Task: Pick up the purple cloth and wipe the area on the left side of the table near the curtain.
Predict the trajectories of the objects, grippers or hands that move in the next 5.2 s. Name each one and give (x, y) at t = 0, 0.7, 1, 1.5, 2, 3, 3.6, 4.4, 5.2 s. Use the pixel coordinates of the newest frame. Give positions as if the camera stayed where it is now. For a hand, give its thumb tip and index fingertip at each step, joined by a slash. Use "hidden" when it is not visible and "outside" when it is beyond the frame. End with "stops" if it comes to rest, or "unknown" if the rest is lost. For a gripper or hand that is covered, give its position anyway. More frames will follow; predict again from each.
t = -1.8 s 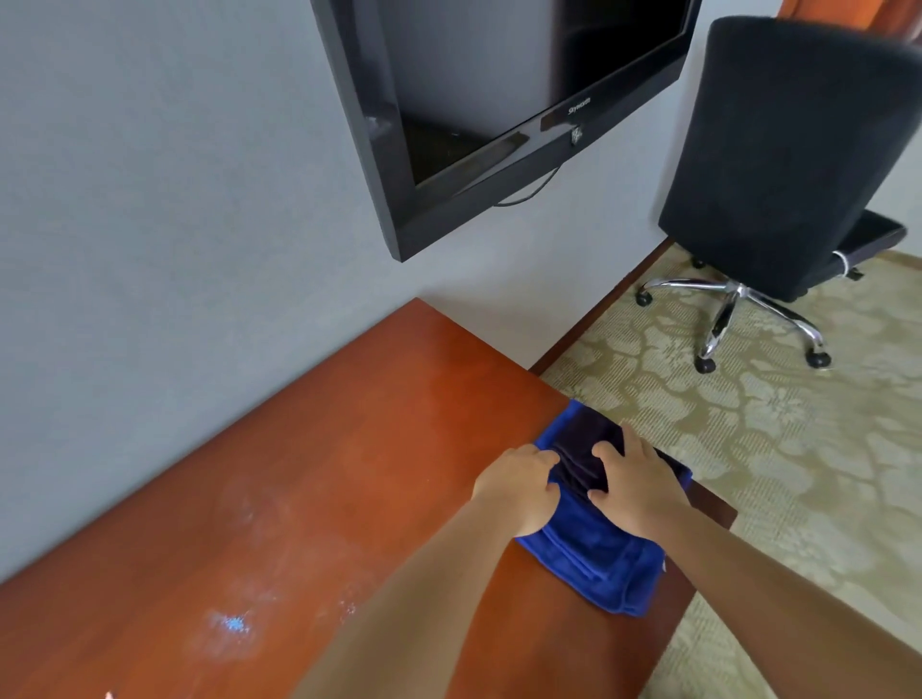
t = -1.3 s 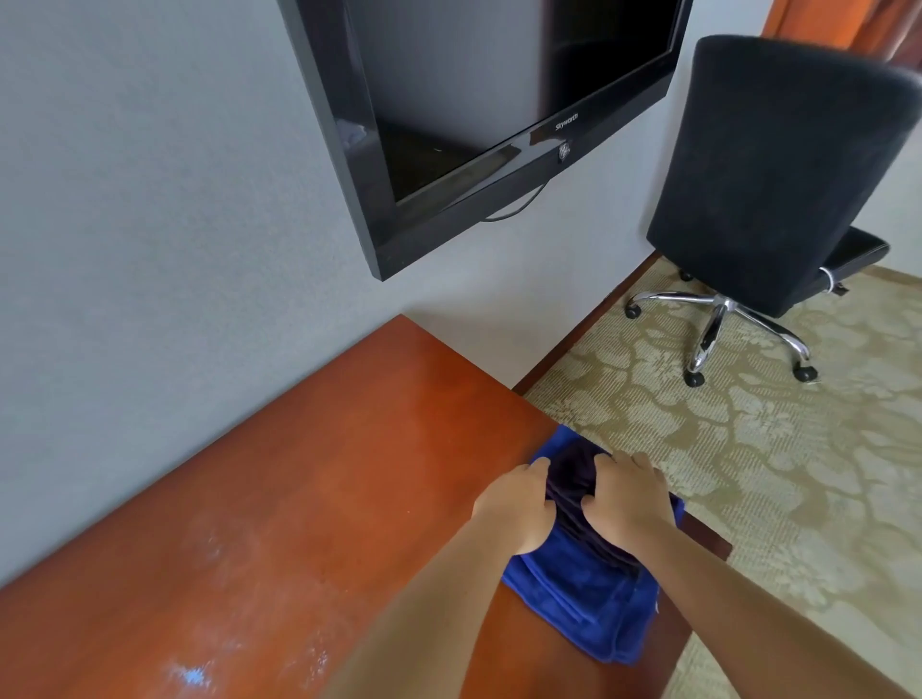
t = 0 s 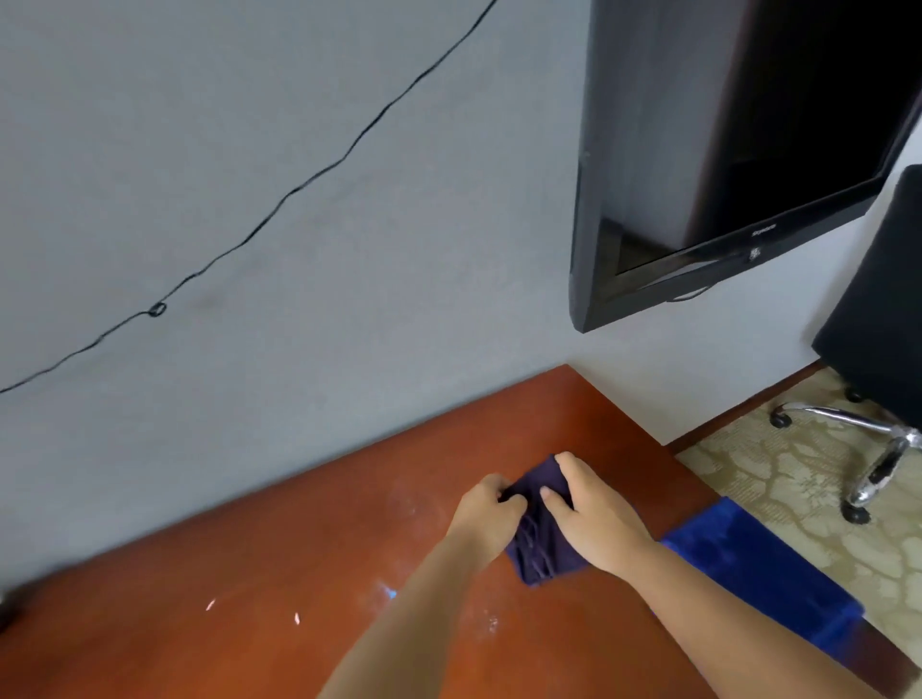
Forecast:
purple cloth: (545, 522) outside outside outside outside outside outside outside outside
left hand: (516, 500)/(517, 502) outside outside outside outside unknown
right hand: (543, 479)/(546, 460) (162, 697)/(169, 625) outside outside outside outside outside outside outside

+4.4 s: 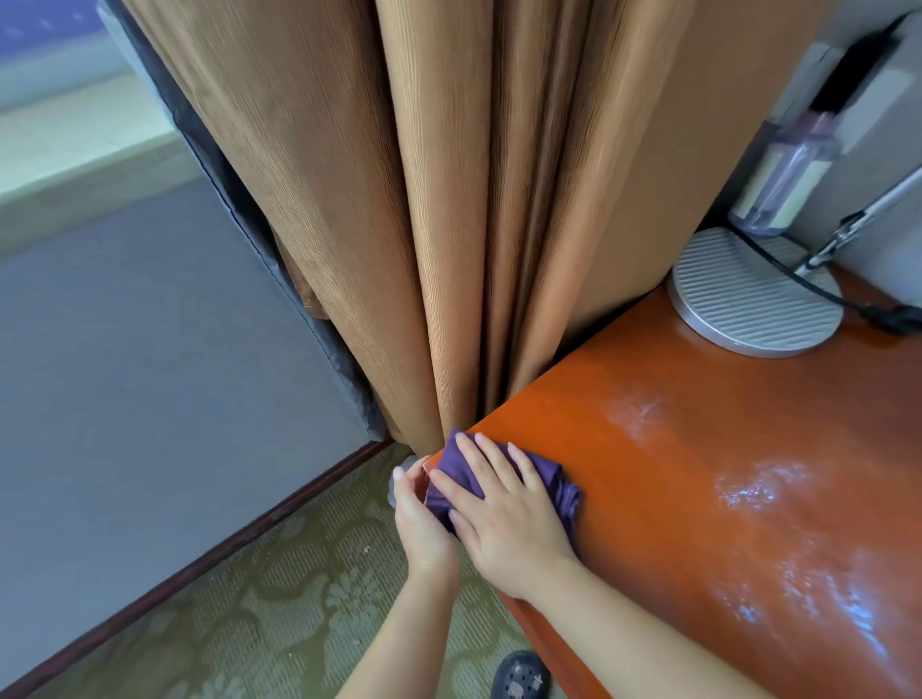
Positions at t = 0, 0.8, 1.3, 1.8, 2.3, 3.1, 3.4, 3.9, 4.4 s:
purple cloth: (501, 490) (514, 461) (573, 444) (595, 435) (616, 437) (637, 395) (644, 408) (649, 411) (661, 356)
left hand: (403, 465)/(445, 455) (424, 456)/(461, 460) (425, 456)/(412, 447) (429, 456)/(440, 463) (444, 447)/(437, 453) (546, 369)/(542, 362) (557, 371)/(551, 367) stops
right hand: (458, 511)/(444, 474) (478, 475)/(468, 440) (537, 444)/(538, 411) (560, 423)/(571, 392) (579, 425)/(592, 392) (602, 386)/(612, 358) (607, 402)/(621, 372) (614, 402)/(628, 377) (627, 347)/(637, 322)

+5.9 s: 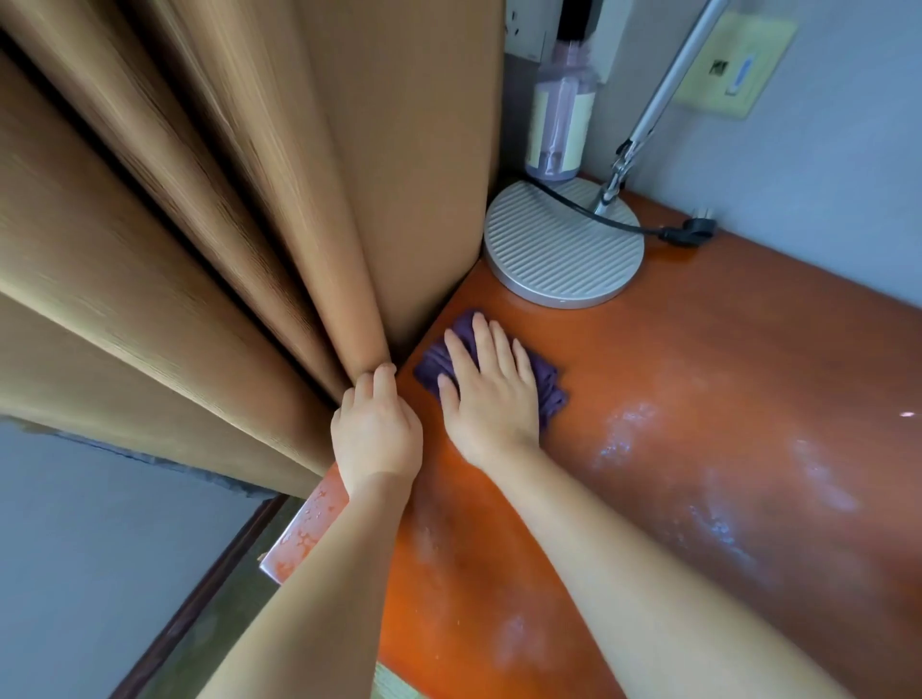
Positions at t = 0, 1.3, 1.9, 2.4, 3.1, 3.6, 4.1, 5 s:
purple cloth: (487, 375) (466, 483) (392, 511) (380, 578) (428, 608) (472, 591) (506, 566) (537, 536)
left hand: (394, 398)/(392, 383) (269, 498)/(284, 471) (242, 515)/(267, 504) (203, 535)/(259, 528) (249, 537)/(267, 525) (302, 530)/(277, 518) (330, 540)/(272, 526) (364, 560)/(314, 537)
right hand: (450, 378)/(459, 342) (426, 510)/(424, 465) (341, 545)/(336, 488) (330, 635)/(314, 562) (379, 662)/(360, 595) (428, 632)/(412, 564) (464, 598)/(452, 534) (495, 552)/(489, 494)

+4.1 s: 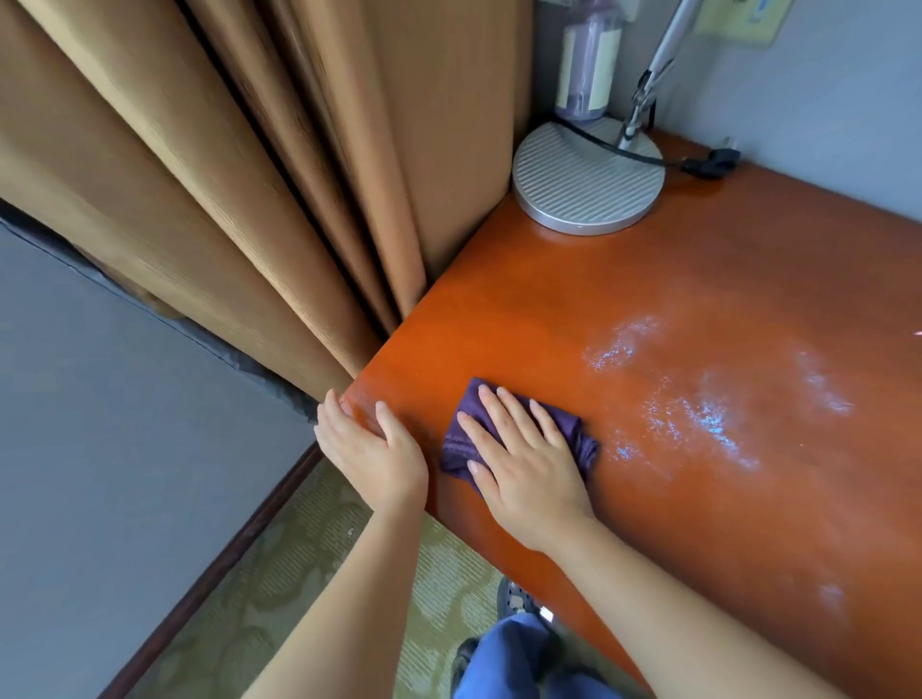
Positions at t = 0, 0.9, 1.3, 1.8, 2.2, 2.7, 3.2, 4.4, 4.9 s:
purple cloth: (514, 441) (542, 419) (550, 422) (560, 458) (589, 401) (626, 388) (629, 396) (630, 395) (646, 315)
left hand: (372, 406)/(329, 394) (398, 423)/(360, 409) (422, 420)/(410, 403) (457, 424)/(453, 397) (509, 387)/(516, 365) (539, 378)/(541, 353) (537, 375)/(535, 352) stops
right hand: (477, 459)/(471, 415) (505, 427)/(504, 387) (511, 432)/(516, 390) (516, 466)/(523, 420) (549, 406)/(553, 368) (585, 387)/(589, 351) (588, 389)/(598, 353) (591, 389)/(609, 358) (608, 311)/(622, 271)

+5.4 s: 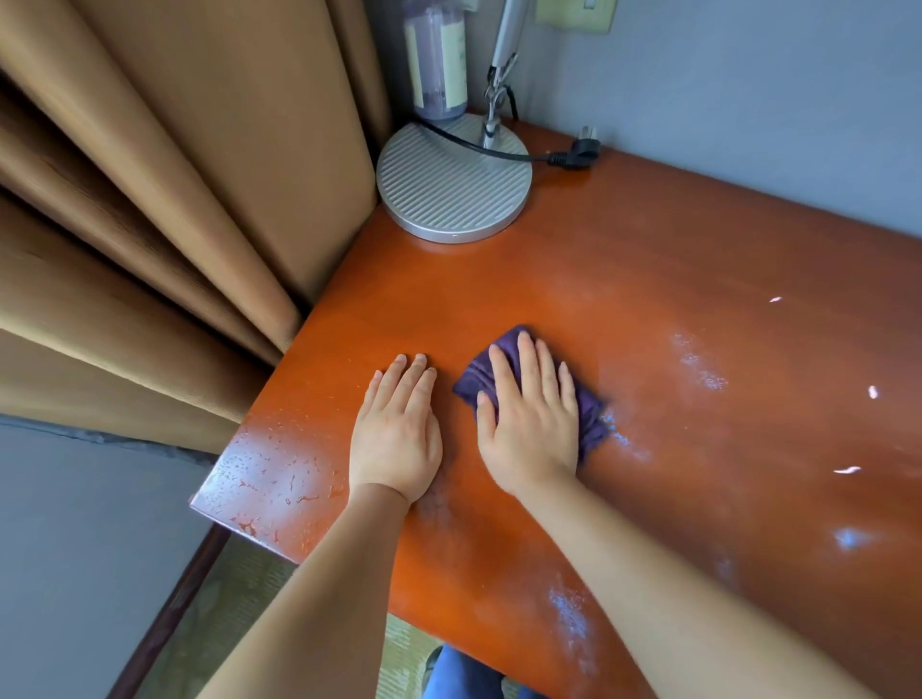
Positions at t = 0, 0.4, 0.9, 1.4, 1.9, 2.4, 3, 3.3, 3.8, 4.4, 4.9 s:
purple cloth: (529, 395) (533, 379) (511, 411) (478, 531) (485, 525) (488, 521) (527, 528) (554, 620) (570, 535) (588, 530) (594, 548)
left hand: (424, 400)/(424, 373) (423, 401)/(425, 373) (421, 401)/(424, 376) (408, 457)/(409, 425) (440, 493)/(448, 446) (452, 487)/(446, 433) (496, 501)/(487, 429) (521, 586)/(508, 520) (548, 505)/(542, 431) (562, 503)/(560, 440) (555, 545)/(545, 493)
right hand: (488, 396)/(501, 357) (494, 380)/(507, 342) (469, 422)/(475, 381) (430, 561)/(431, 486) (444, 563)/(478, 471) (446, 566)/(463, 452) (493, 558)/(502, 446) (522, 658)/(544, 544) (547, 557)/(560, 451) (603, 510)/(613, 458) (620, 555)/(640, 503)

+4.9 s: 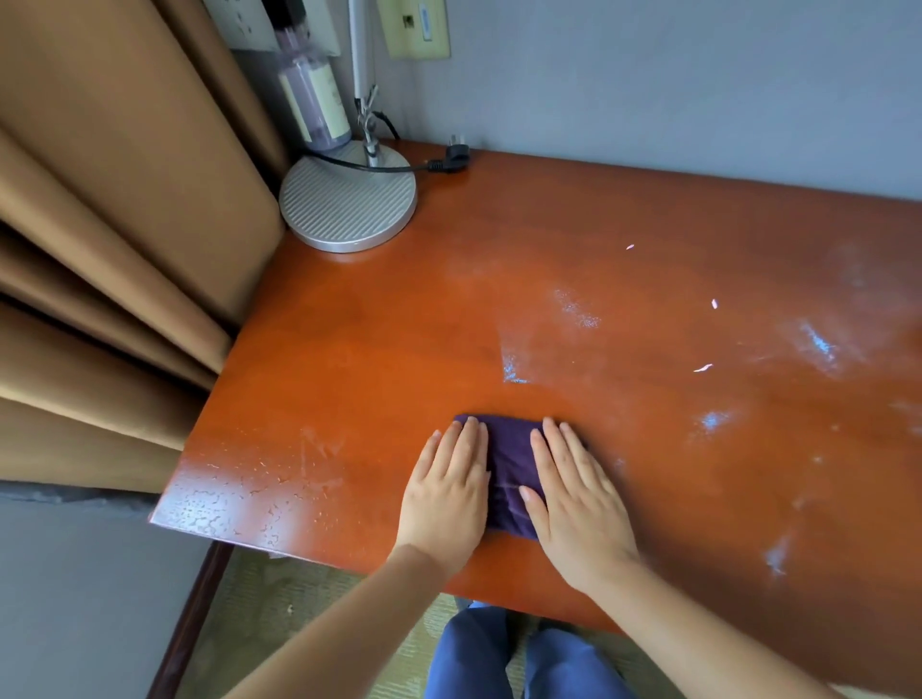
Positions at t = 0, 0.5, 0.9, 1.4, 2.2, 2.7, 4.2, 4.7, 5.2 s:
purple cloth: (513, 476) (514, 373) (522, 430) (516, 341) (506, 362) (498, 306) (484, 295) (473, 278) (469, 275)
left hand: (479, 480)/(470, 444) (489, 359)/(490, 313) (496, 429)/(490, 393) (497, 331)/(495, 289) (486, 355)/(479, 310) (479, 294)/(474, 256) (425, 332)/(414, 320) stops
right hand: (529, 473)/(546, 431) (523, 375)/(540, 325) (539, 432)/(548, 403) (528, 342)/(533, 297) (526, 370)/(520, 320) (507, 309)/(514, 266) (454, 306)/(453, 275) (442, 277)/(450, 252) (439, 276)/(450, 247)

